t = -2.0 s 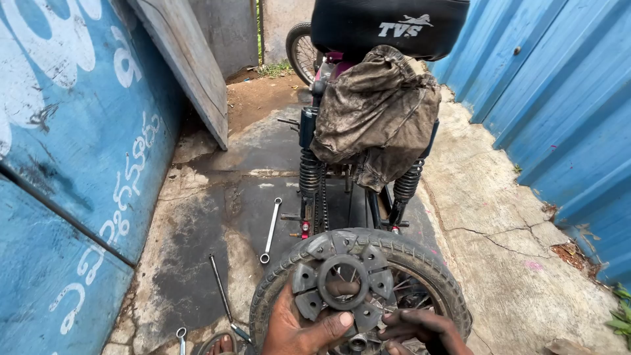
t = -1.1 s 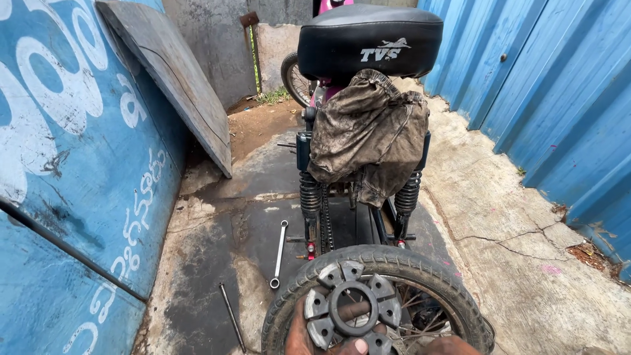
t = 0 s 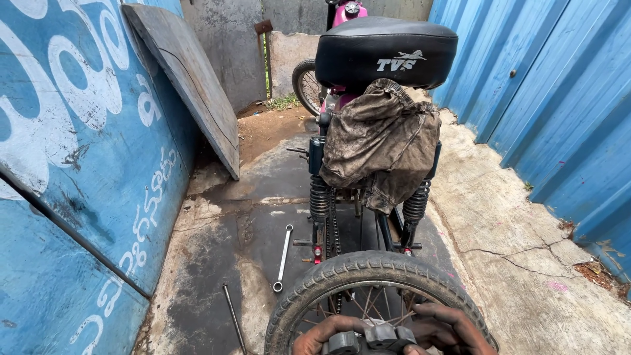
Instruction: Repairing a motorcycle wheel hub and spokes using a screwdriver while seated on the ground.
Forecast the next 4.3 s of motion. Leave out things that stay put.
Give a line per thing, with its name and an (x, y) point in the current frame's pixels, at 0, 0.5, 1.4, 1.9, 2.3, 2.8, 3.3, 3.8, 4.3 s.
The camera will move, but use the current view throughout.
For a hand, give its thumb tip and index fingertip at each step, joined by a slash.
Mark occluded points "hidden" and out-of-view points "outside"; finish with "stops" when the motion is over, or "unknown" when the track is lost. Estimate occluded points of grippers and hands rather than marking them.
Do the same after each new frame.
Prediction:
black rubber hub damper: (373, 341) (370, 343) (371, 345) (371, 340) (371, 337) (371, 340) (367, 325) (344, 290) (340, 297)
left hand: (345, 342)/(361, 322) (358, 350)/(362, 323) outside/(371, 321) outside/(369, 318) outside/(370, 321) outside/(366, 341) (347, 352)/(362, 331) (301, 264)/(361, 259) (313, 273)/(361, 252)
right hand: (415, 341)/(418, 317) (407, 325)/(410, 325) (393, 323)/(393, 305) (406, 299)/(407, 299) (409, 299)/(405, 278) (407, 334)/(390, 308) (400, 334)/(390, 300) (385, 261)/(386, 252) (418, 128)/(415, 135)

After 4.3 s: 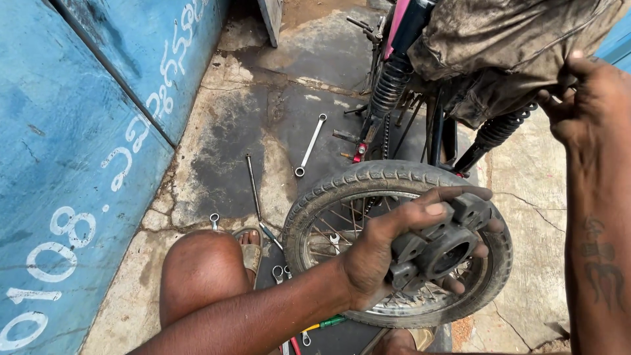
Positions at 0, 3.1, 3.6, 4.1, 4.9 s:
black rubber hub damper: (442, 243) (445, 268) (431, 254) (432, 252) (411, 254)
left hand: (429, 205)/(481, 198) (461, 226)/(483, 230) (442, 214)/(464, 215) (440, 210)/(464, 215) (394, 214)/(402, 207)

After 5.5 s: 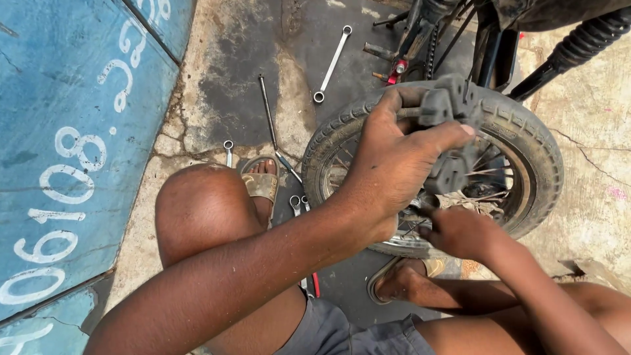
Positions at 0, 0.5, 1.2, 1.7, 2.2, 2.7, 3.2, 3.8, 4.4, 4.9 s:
black rubber hub damper: (450, 133) (419, 101) (370, 108) (304, 111) (332, 116) (362, 136) (350, 151) (369, 221) hidden hidden
green and yellow screwdriver: hidden hidden hidden (340, 276) (428, 273) (391, 264) stops
left hand: (459, 137)/(434, 106) (456, 131)/(420, 97) (448, 116)/(424, 106) (384, 74)/(343, 90) (385, 112)/(335, 103) (382, 144)/(345, 127) (366, 185)/(356, 157) (363, 232)/(362, 201) (372, 205)/(373, 208) (395, 202)/(391, 208)
right hand: (423, 230)/(428, 211) (405, 258)/(419, 238) (383, 243)/(382, 231) (335, 272)/(339, 265) (415, 267)/(412, 252) (389, 247)/(397, 226) (389, 240)/(393, 219) (393, 240)/(399, 220) (390, 237)/(397, 218) (394, 235)/(391, 221)

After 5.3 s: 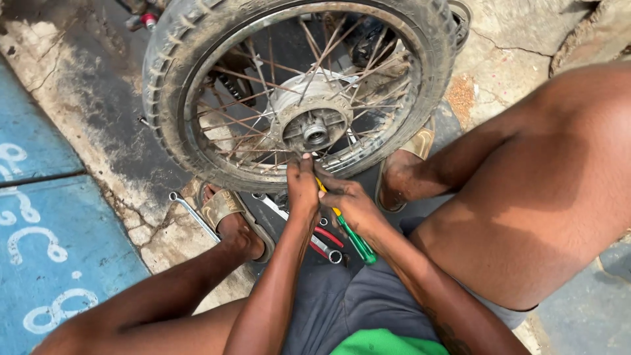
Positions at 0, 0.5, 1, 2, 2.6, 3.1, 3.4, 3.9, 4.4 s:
green and yellow screwdriver: (339, 214) (334, 219) (343, 232) (332, 209) (337, 209) (334, 198) (339, 189) (341, 191) (347, 192)
left hand: (308, 155)/(315, 162) (303, 155)/(312, 162) (320, 159)/(330, 166) (281, 142)/(271, 135) (286, 139)/(275, 133) (288, 142)/(278, 137) stops
right hand: (322, 197)/(314, 175) (318, 200)/(309, 178) (324, 210)/(324, 187) (318, 186)/(313, 173) (325, 192)/(320, 166) (310, 163)/(312, 152) (320, 161)/(320, 148) (320, 164)/(319, 153) (319, 165)/(318, 154)

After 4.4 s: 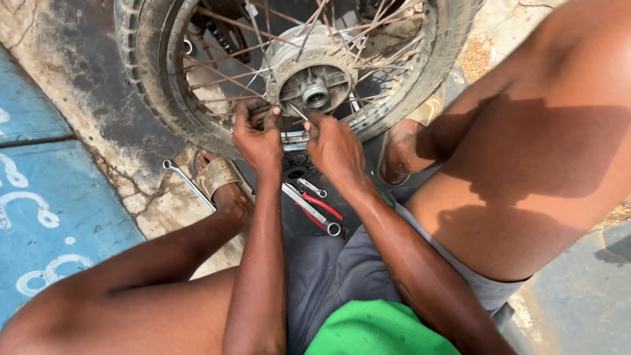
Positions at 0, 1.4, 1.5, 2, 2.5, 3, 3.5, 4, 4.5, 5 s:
green and yellow screwdriver: (342, 156) (351, 149) (351, 152) (343, 162) (334, 165) (338, 169) (338, 170) (330, 179) (326, 178) (332, 179)
left hand: (277, 107)/(266, 104) (285, 104)/(274, 99) (286, 103)/(275, 98) (282, 107)/(272, 101) (284, 105)/(274, 99) (281, 105)/(273, 100) (284, 107)/(275, 100) (283, 100)/(267, 89) (283, 102)/(272, 94) (285, 99)/(274, 93)
right hand: (311, 128)/(311, 118) (318, 122)/(316, 111) (321, 122)/(319, 113) (312, 119)/(309, 123) (310, 122)/(312, 134) (309, 123)/(312, 137) (318, 129)/(321, 134) (315, 127)/(312, 138) (306, 129)/(303, 143) (312, 119)/(311, 134)

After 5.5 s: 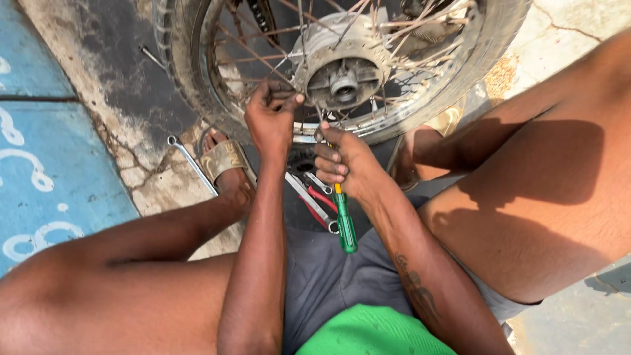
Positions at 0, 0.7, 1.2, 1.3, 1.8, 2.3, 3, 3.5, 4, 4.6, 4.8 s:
green and yellow screwdriver: (336, 179) (339, 171) (331, 179) (336, 177) (334, 177) (345, 174) (353, 161) stops
left hand: (302, 88)/(292, 81) (301, 90)/(291, 85) (300, 91)/(289, 85) (300, 90)/(290, 84) (301, 89)/(291, 82) (302, 89)/(292, 83) (325, 127)/(342, 133) (337, 144)/(363, 143) (341, 147)/(365, 147) (342, 141)/(364, 149) (341, 140)/(364, 145)
right hand: (325, 115)/(328, 132) (326, 119)/(328, 133) (323, 119)/(322, 135) (322, 119)/(321, 137) (324, 122)/(319, 140) (328, 118)/(324, 137) (333, 124)/(332, 102) (335, 120)/(335, 86) (331, 120)/(326, 98) stops

